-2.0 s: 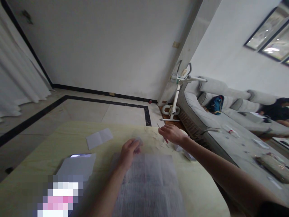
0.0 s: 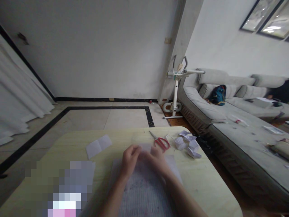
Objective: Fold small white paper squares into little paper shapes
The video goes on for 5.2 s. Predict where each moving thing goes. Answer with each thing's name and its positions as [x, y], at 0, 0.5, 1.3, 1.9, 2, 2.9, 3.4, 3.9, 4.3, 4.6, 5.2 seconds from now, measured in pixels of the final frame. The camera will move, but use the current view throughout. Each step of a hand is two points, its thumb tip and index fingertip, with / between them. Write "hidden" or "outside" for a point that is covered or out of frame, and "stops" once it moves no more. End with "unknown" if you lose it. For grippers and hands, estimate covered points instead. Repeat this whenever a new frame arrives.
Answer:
small white paper square: [144, 148] [142, 145] [142, 149] [141, 149] [141, 149] [138, 145] [140, 145] [141, 145] [141, 145] [141, 145] [141, 149]
left hand: [142, 147]/[142, 150] [139, 145]/[138, 149] [139, 146]/[139, 149] [139, 146]/[139, 149] [141, 146]/[140, 148] [140, 145]/[140, 144] [140, 145]/[139, 144] stops
right hand: [144, 151]/[144, 156] [140, 147]/[140, 151] [143, 147]/[142, 151] [144, 147]/[142, 149] [145, 145]/[144, 147] [141, 148]/[139, 147] [140, 150]/[139, 141] [141, 149]/[140, 140] [140, 150]/[139, 143] [140, 150]/[140, 142] [147, 147]/[143, 143]

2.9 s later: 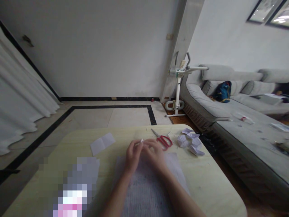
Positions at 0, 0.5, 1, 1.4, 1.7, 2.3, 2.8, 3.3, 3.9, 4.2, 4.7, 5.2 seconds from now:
small white paper square: [140, 142] [143, 142] [143, 142] [144, 143] [144, 142] [143, 146] [144, 146] [144, 147] [144, 147] [144, 147] [143, 147] [144, 143]
left hand: [142, 143]/[142, 142] [142, 142]/[141, 141] [143, 143]/[142, 141] [142, 143]/[142, 141] [142, 143]/[141, 140] [142, 143]/[141, 140] [140, 144]/[141, 144] [140, 146]/[142, 146] [141, 147]/[143, 147] [140, 148]/[142, 149] [139, 145]/[140, 145] [145, 145]/[143, 141]
right hand: [144, 146]/[142, 144] [143, 147]/[142, 138] [144, 147]/[143, 138] [143, 147]/[142, 140] [142, 147]/[143, 140] [149, 145]/[146, 140] [149, 146]/[146, 140] [149, 145]/[146, 141] [149, 146]/[145, 143] [147, 147]/[145, 148] [145, 151]/[140, 146] [151, 149]/[143, 144]

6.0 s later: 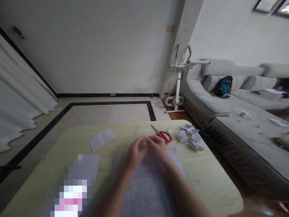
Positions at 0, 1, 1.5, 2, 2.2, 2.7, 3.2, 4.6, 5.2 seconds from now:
left hand: [147, 145]/[146, 138] [144, 140]/[144, 141] [145, 141]/[145, 142] [144, 141]/[144, 143] [144, 141]/[144, 143] [144, 141]/[145, 143] [143, 141]/[144, 145] [142, 140]/[143, 142] [141, 139]/[142, 142]
right hand: [147, 139]/[146, 141] [147, 139]/[146, 141] [147, 139]/[145, 142] [147, 140]/[146, 143] [147, 140]/[147, 143] [148, 140]/[148, 144] [147, 140]/[148, 144] [144, 143]/[145, 146] [144, 142]/[145, 147]

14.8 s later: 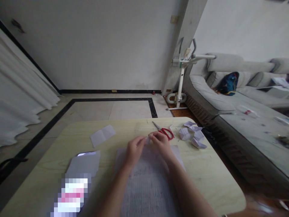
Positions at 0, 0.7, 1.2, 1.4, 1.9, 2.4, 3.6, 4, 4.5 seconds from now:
right hand: [150, 135]/[149, 138] [149, 137]/[148, 139] [149, 136]/[149, 140] [150, 136]/[149, 138] [148, 137]/[150, 142] [147, 137]/[152, 145] [151, 135]/[148, 132] [149, 136]/[147, 136] [149, 137]/[148, 136]

